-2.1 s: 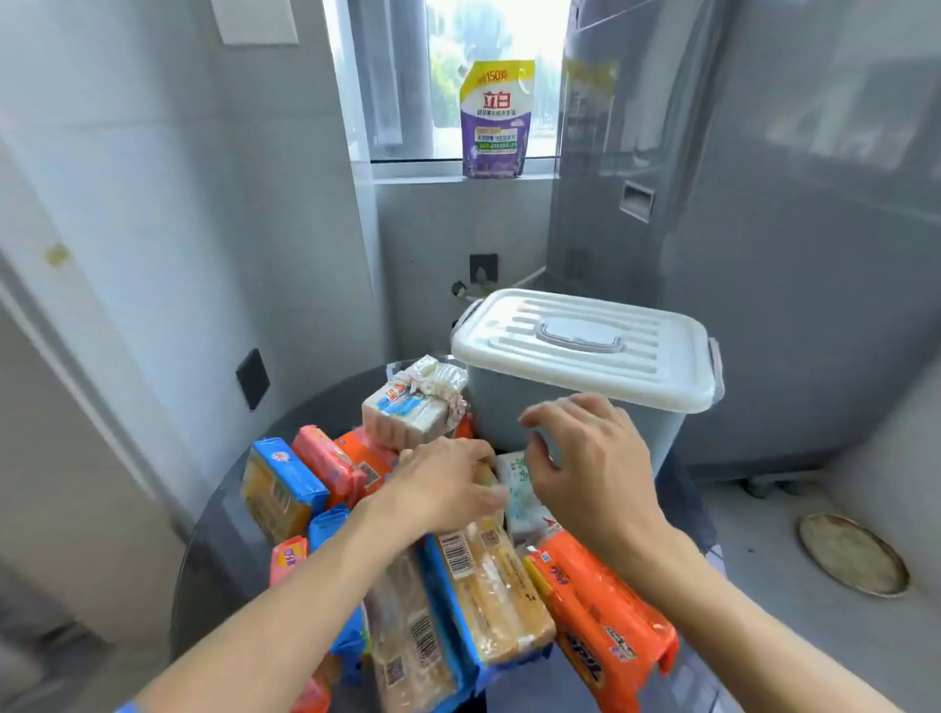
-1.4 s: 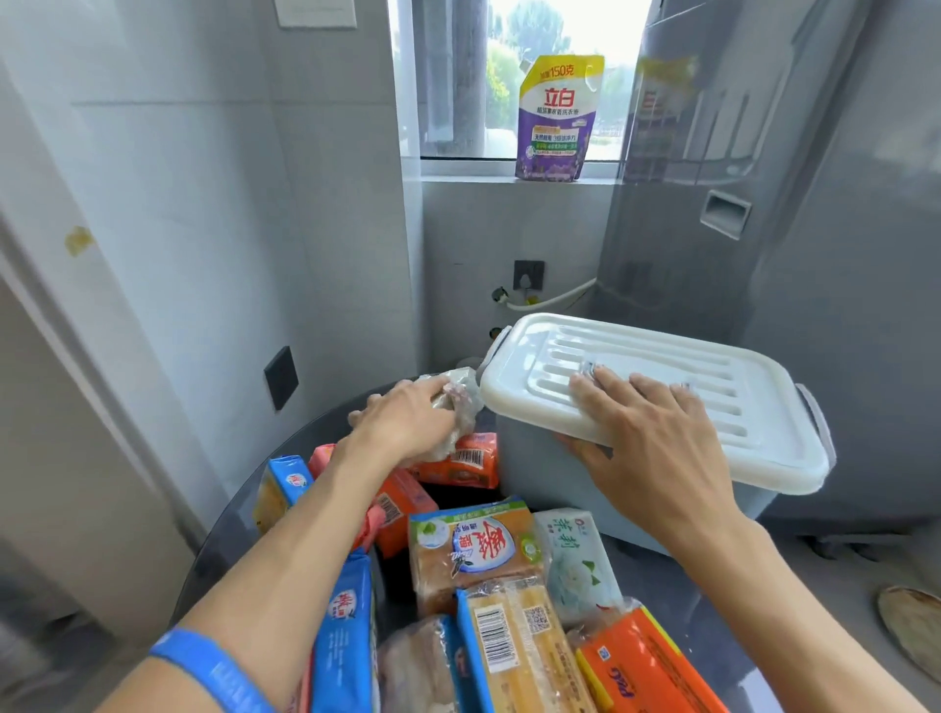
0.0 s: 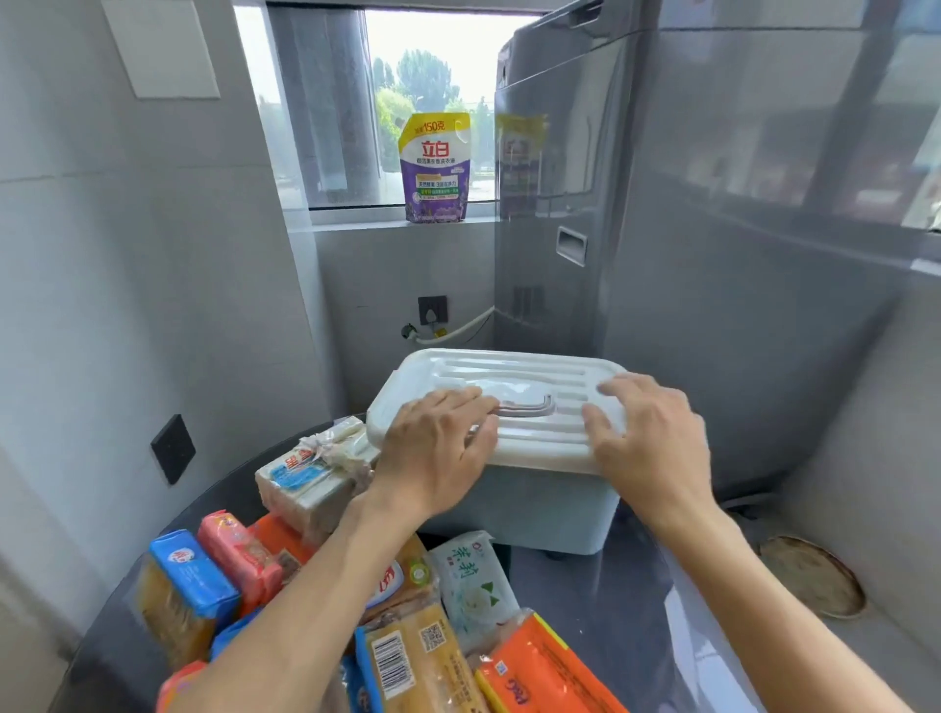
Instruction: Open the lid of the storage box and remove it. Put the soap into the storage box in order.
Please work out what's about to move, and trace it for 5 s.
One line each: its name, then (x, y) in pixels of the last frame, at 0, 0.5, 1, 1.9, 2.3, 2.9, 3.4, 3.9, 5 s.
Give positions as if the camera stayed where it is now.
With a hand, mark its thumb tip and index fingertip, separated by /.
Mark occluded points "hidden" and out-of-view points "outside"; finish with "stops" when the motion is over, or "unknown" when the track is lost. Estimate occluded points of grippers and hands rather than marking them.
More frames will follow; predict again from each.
white storage box lid: (503, 407) (513, 406) (506, 405) (666, 343) (706, 339) (529, 479) (545, 546) stops
light blue storage box: (515, 497) (515, 497) (515, 497) (517, 420) (422, 326) (443, 313) (529, 387) (538, 442) (548, 438)
left hand: (487, 414)/(496, 404) (483, 417)/(496, 401) (409, 409)/(384, 405) (433, 500)/(448, 490) (330, 453)/(361, 427) (357, 443)/(389, 420) (463, 440)/(470, 428) (433, 422)/(460, 411) (437, 425)/(466, 417)
right hand: (602, 411)/(612, 411) (660, 451)/(649, 465) (615, 414)/(618, 425) (749, 410)/(742, 401) (769, 423)/(760, 411) (618, 493)/(633, 502) (593, 444)/(596, 413) (615, 450)/(597, 449) (631, 454)/(596, 449)

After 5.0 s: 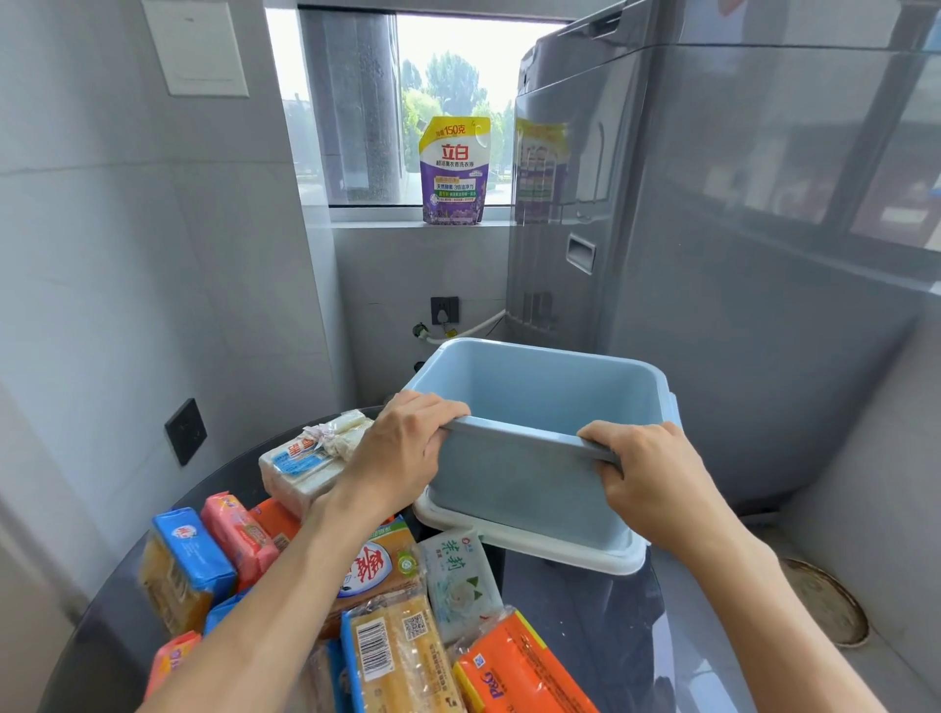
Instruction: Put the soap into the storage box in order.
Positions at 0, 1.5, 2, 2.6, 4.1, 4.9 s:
light blue storage box: (540, 441) (533, 454) (533, 454) (533, 454) (534, 439) (520, 450)
brown soap pack with green label: (372, 567) (363, 556) (344, 573) (350, 483) (475, 448) (457, 431)
tied bundle of white soap: (316, 460) (316, 460) (316, 460) (316, 460) (316, 460) (337, 455)
yellow soap in blue wrapper: (400, 654) (378, 675) (415, 632) (394, 636) stops
left hand: (434, 422)/(463, 416) (408, 576)/(369, 532) (395, 528)/(351, 517) (379, 460)/(353, 426) (414, 452)/(405, 451) (368, 425)/(350, 421)
right hand: (621, 462)/(587, 455) (346, 701)/(405, 605) (391, 630)/(422, 559) (399, 532)/(426, 486) (481, 450)/(484, 464) (463, 417)/(490, 453)

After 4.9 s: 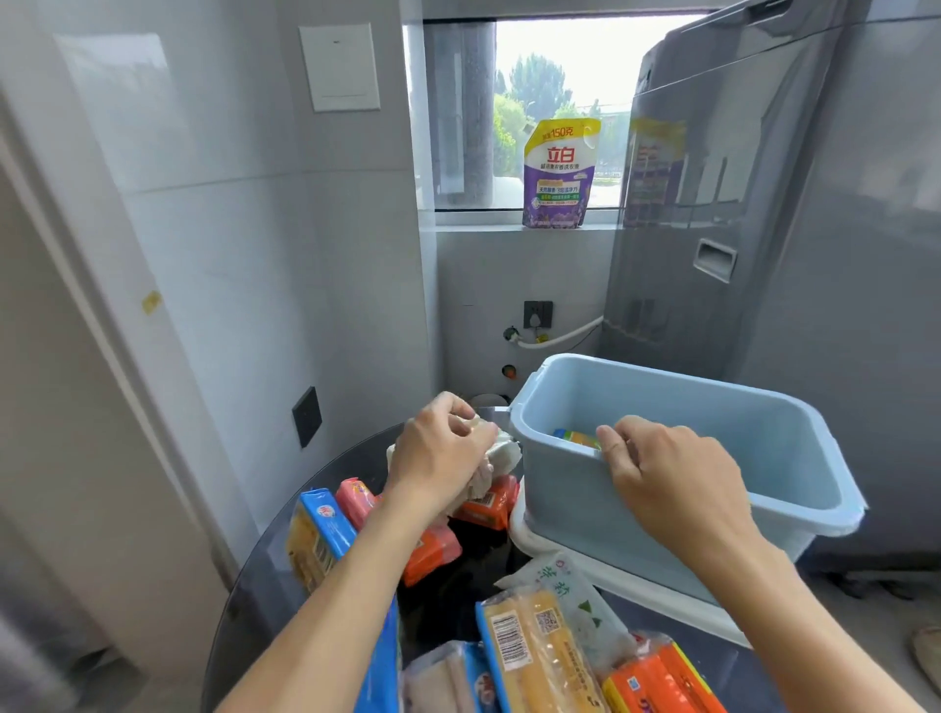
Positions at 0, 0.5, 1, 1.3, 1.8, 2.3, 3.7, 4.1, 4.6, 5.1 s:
light blue storage box: (676, 470) (683, 469) (700, 494) (700, 494) (680, 474) (667, 475) (678, 474) (674, 474) stops
tied bundle of white soap: (473, 456) (453, 450) (592, 351) (678, 386) (673, 440) (661, 445) hidden hidden hidden hidden
yellow soap in blue wrapper: (532, 651) (532, 651) (532, 651) (532, 651) (532, 651) (532, 651) (532, 651) (532, 651) (521, 681) (609, 550)
left hand: (499, 428)/(477, 422) (462, 467)/(407, 448) (620, 396)/(545, 337) (640, 483)/(607, 378) (615, 495)/(587, 478) (611, 490)/(582, 480) (539, 470)/(550, 435) (531, 485)/(542, 439) (436, 480)/(450, 447) (505, 487)/(514, 477)
right hand: (603, 429)/(630, 469) (589, 433)/(603, 458) (637, 339)/(610, 355) (708, 363)/(700, 371) (681, 417)/(703, 420) (652, 417)/(677, 417) (585, 488)/(574, 465) (597, 570)/(586, 545) outside/(524, 627) (599, 545)/(597, 501)

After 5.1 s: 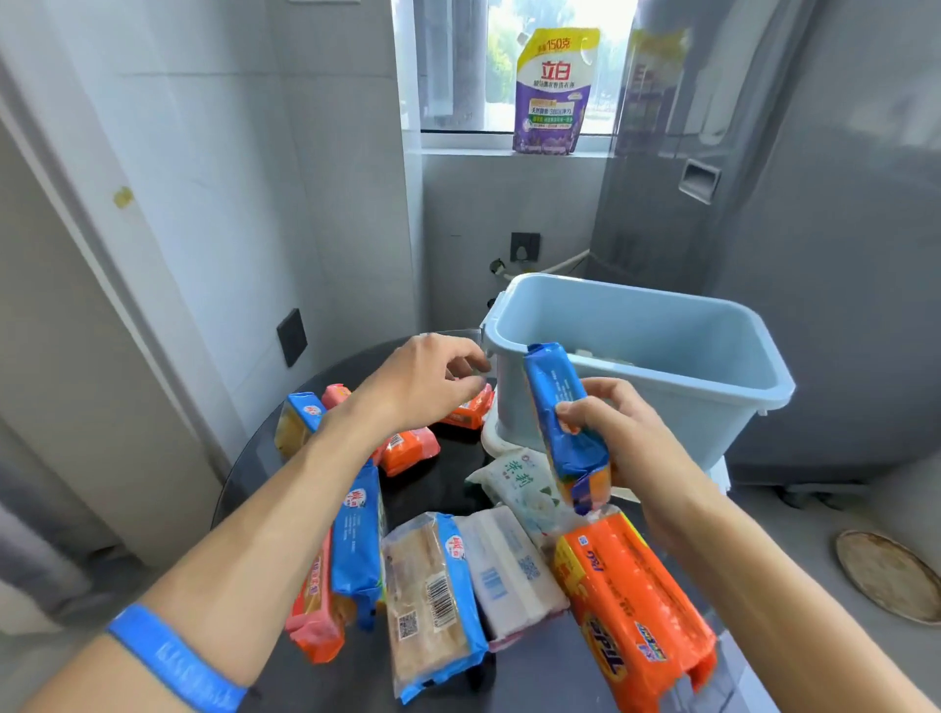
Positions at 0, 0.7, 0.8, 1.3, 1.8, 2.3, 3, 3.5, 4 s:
light blue storage box: (635, 368) (635, 368) (635, 368) (635, 368) (635, 368) (635, 368) (616, 382) (621, 387) (627, 388)
yellow soap in blue wrapper: (568, 426) (563, 474) stops
orange Tide soap pack: (632, 610) (631, 622) (637, 618) (638, 441) (608, 447) (688, 377) (691, 352) (685, 392) (685, 392)
left hand: (480, 385)/(488, 377) (404, 395)/(405, 386) (418, 377)/(419, 370) (595, 362)/(619, 382) (647, 417)/(629, 380) (640, 316)/(651, 313) (560, 421)/(561, 408) (573, 416)/(570, 399) (579, 415)/(569, 393)
right hand: (557, 418)/(561, 389) (563, 605)/(586, 478) (581, 602)/(587, 473) (638, 417)/(638, 363) (649, 391)/(644, 367) (642, 395)/(729, 294) (668, 345)/(709, 310) (699, 349)/(680, 342) (629, 384)/(617, 388)

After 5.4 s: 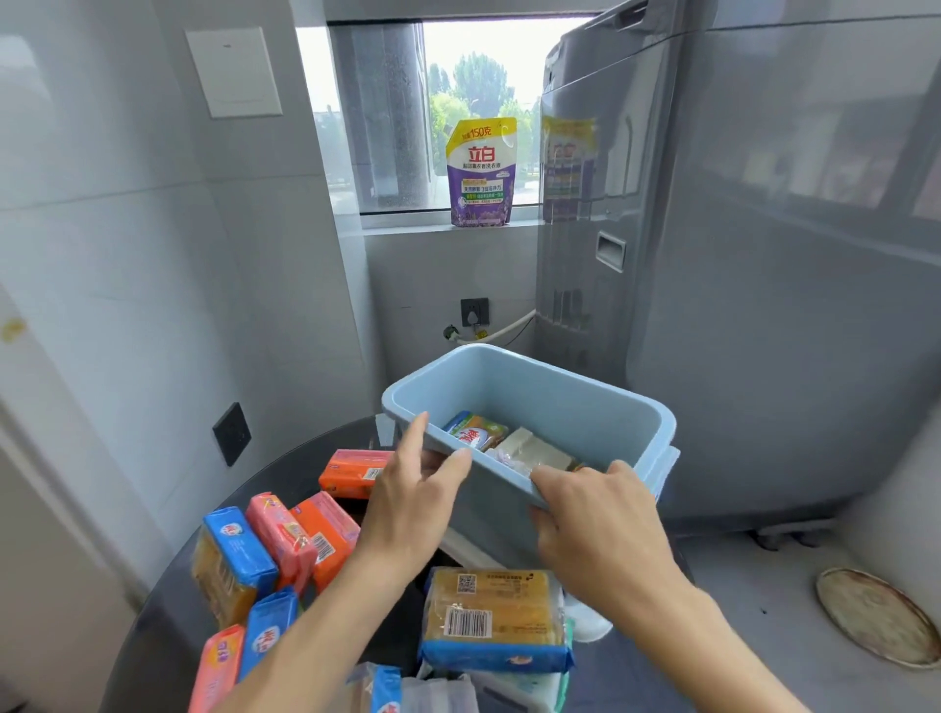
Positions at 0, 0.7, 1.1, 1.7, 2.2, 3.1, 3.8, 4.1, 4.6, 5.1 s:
light blue storage box: (526, 448) (499, 455) (501, 457) (493, 466) (481, 467) (494, 476) stops
yellow soap in blue wrapper: (496, 617) (496, 617) (441, 646) (559, 366) (452, 387) (430, 406) stops
pink soap bar with yellow label: (216, 669) (216, 669) (216, 669) (216, 669) (216, 669) (216, 669) (216, 669) (216, 669) outside outside
yellow soap in blue wrapper: (269, 632) (269, 632) (269, 632) (269, 632) (269, 632) (269, 632) (269, 632) (269, 632) (269, 632) (249, 707)
left hand: (468, 445)/(436, 410) (423, 435)/(434, 412) (431, 456)/(445, 422) (428, 466)/(444, 430) (427, 457)/(442, 432) (383, 442)/(398, 462) outside/(366, 698) outside/(373, 704) outside/(217, 650) outside/(219, 677)
right hand: (541, 508)/(548, 516) (481, 539)/(448, 547) (452, 693)/(439, 591) (565, 348)/(527, 374) (440, 381)/(455, 392) (412, 514)/(398, 506) outside/(449, 633) outside/(468, 643) outside/(272, 637) (209, 666)/(275, 612)

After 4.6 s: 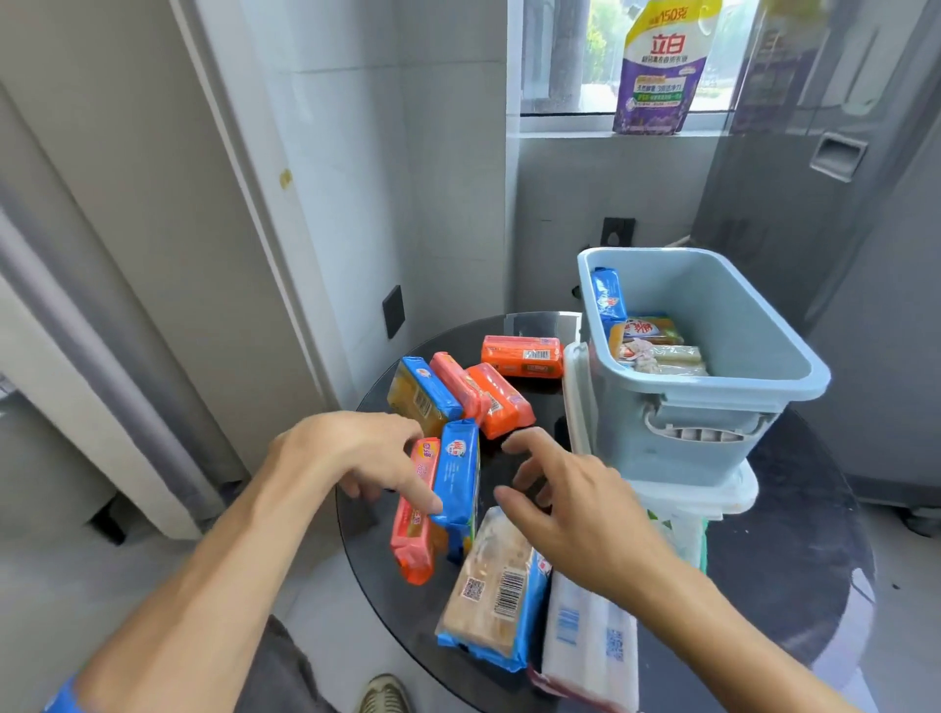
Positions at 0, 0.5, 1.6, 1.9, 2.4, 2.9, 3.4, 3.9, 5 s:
light blue storage box: (691, 360) (691, 360) (691, 360) (691, 360) (691, 360) (672, 352) (675, 353) stops
pink soap bar with yellow label: (416, 507) (400, 496) (645, 315) (646, 330) (623, 356) (627, 363) (615, 351) stops
yellow soap in blue wrapper: (457, 482) (449, 487) (761, 295) (751, 304) (738, 315) (627, 295) stops
pink wrapped soap bar: (457, 387) (457, 387) (457, 387) (457, 387) (457, 387) (457, 387) (457, 387) (457, 387) (475, 407)
left hand: (436, 509)/(421, 453) (434, 502)/(427, 469) (664, 332)/(639, 289) (665, 346)/(634, 318) (661, 359)/(622, 325) (611, 352)/(594, 279) (602, 334)/(602, 279) (602, 317)/(589, 284) (452, 358)/(460, 359)
right hand: (485, 485)/(490, 438) (432, 452)/(473, 432) (762, 291)/(792, 265) (756, 291)/(784, 271) (729, 302)/(755, 279) (624, 301)/(617, 288) (626, 356)/(623, 375) (656, 321)/(647, 332) (488, 398)/(498, 421)

